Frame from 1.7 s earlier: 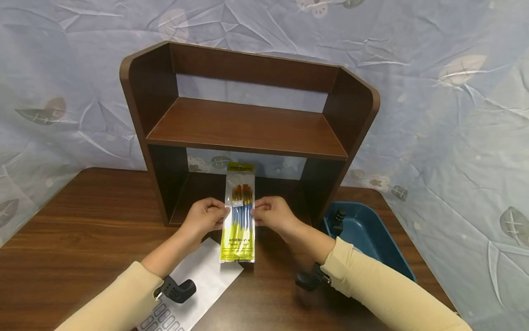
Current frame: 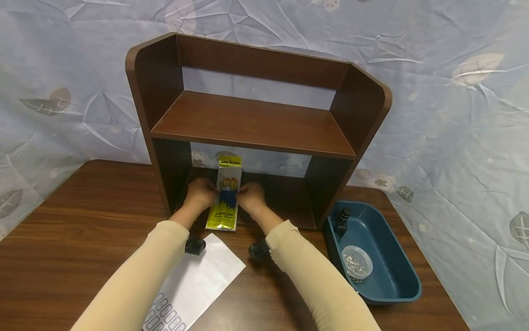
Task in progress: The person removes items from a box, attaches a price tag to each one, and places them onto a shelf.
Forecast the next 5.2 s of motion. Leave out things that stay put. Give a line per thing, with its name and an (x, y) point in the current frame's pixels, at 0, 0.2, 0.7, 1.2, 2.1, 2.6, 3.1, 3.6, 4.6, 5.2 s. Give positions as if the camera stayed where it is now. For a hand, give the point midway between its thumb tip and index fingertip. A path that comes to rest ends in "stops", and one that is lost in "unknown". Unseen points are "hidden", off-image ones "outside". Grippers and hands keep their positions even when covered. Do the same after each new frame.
left hand: (215, 192) (214, 192) (214, 196) (214, 192) (233, 195) (282, 226) (320, 251) (342, 267) (345, 273) (346, 274)
right hand: (239, 193) (239, 194) (239, 194) (241, 191) (258, 186) (294, 216) (335, 240) (354, 249) (354, 259) (355, 261)

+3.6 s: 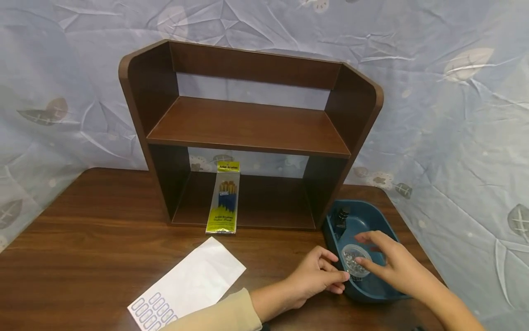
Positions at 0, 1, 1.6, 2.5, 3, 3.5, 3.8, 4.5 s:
clear round jar of metal tacks: (355, 262) (356, 261) (357, 261) (361, 253) (359, 246) (337, 253) (314, 267) (276, 288)
left hand: (341, 266) (345, 272) (345, 273) (345, 273) (331, 271) (296, 271) (258, 261) (197, 256)
right hand: (353, 248) (353, 258) (354, 260) (363, 250) (360, 243) (338, 251) (315, 263) (275, 284)

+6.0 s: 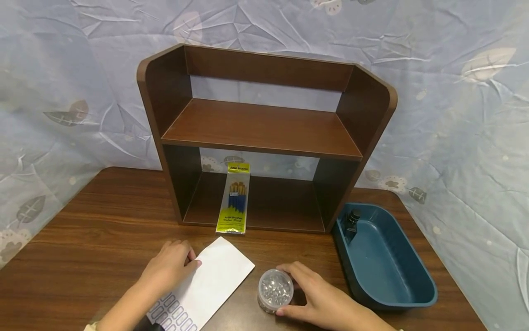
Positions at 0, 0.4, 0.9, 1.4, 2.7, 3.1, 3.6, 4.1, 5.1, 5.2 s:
white sheet of price labels: (203, 286) (203, 285) (200, 288) (204, 287) (248, 224) (262, 216) (273, 221) (280, 218) (274, 225) (275, 226)
small blue-bordered price sticker: hidden hidden hidden hidden (221, 245) (236, 240) (248, 232) (263, 217) (268, 212) (268, 213)
left hand: (197, 262) (195, 261) (196, 255) (204, 252) (228, 205) (241, 200) (251, 204) (257, 210) (262, 211) (264, 212)
right hand: (274, 288) (274, 287) (273, 287) (275, 286) (285, 237) (285, 228) (296, 223) (306, 219) (298, 232) (297, 225)

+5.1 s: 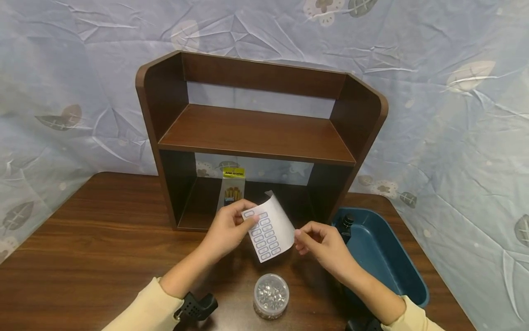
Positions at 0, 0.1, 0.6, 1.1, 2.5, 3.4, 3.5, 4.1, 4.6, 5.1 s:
white sheet of price labels: (273, 227) (273, 228) (277, 232) (277, 237) (275, 236) (265, 235) (262, 235) (237, 255) (218, 277) (208, 286)
small blue-bordered price sticker: (264, 216) (264, 217) (273, 222) (280, 225) (279, 227) (282, 227) (284, 227) (289, 229) (290, 243) (290, 257)
left hand: (258, 215) (260, 216) (269, 221) (276, 224) (274, 222) (258, 223) (254, 223) (215, 236) (188, 265) (175, 276)
right hand: (293, 236) (293, 229) (286, 225) (284, 227) (283, 230) (287, 230) (288, 231) (294, 234) (295, 247) (295, 259)

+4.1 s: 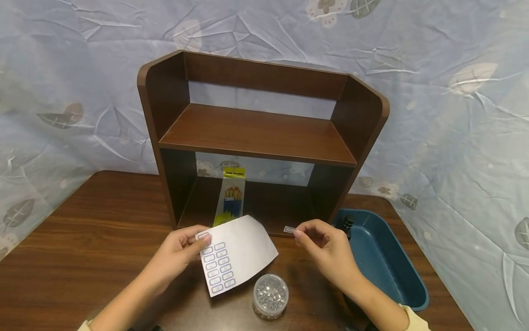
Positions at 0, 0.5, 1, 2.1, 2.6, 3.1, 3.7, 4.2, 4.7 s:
white sheet of price labels: (237, 255) (217, 277) (209, 285) (194, 284) stops
small blue-bordered price sticker: (289, 230) (290, 243) (290, 257) (285, 286) (282, 295) (279, 303) (278, 308) (276, 315) (274, 321)
left hand: (215, 236) (188, 264) (174, 275) (172, 279) (206, 266) (235, 270) (261, 279) (267, 287) (269, 289)
right hand: (294, 234) (295, 247) (295, 260) (290, 288) (286, 297) (284, 306) (282, 309) (281, 317) (279, 322)

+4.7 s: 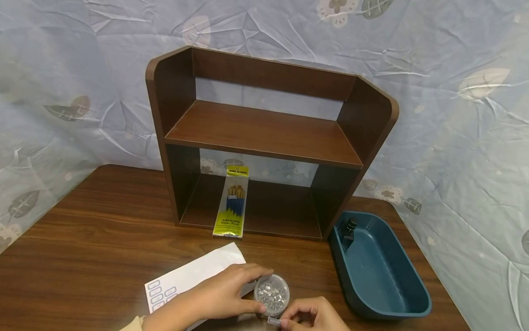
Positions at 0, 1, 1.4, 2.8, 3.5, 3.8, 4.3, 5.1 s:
right hand: (280, 323) (277, 322) (278, 321) (276, 321) (278, 319) (279, 319) (279, 316) (278, 297)

